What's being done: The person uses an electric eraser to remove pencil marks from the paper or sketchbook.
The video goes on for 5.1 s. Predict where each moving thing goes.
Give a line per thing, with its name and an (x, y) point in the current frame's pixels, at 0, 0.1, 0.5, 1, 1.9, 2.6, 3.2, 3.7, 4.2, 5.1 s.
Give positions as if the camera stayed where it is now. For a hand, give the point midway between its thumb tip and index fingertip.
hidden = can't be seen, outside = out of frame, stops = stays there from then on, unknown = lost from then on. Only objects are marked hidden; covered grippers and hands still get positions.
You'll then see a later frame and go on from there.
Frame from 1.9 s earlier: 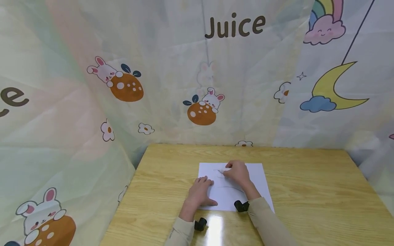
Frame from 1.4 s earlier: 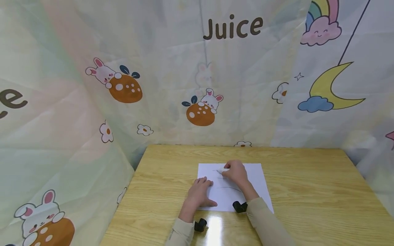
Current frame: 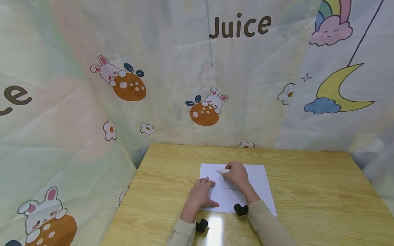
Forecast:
white electric eraser pen: (225, 171) (224, 170) (224, 170) (224, 171) (222, 172) (223, 172) (222, 171) (223, 170) (225, 169) (264, 183)
right hand: (226, 173) (226, 173) (225, 173) (225, 174) (223, 174) (224, 174) (223, 173) (224, 172) (227, 172) (265, 185)

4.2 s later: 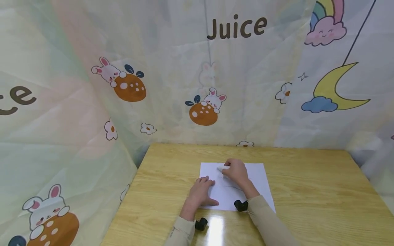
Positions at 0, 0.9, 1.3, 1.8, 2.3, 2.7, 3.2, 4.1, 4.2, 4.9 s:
white electric eraser pen: (224, 168) (262, 181) (266, 184) (265, 184) (262, 183) (260, 182) stops
right hand: (226, 171) (263, 183) (267, 186) (266, 186) (264, 186) (261, 183) stops

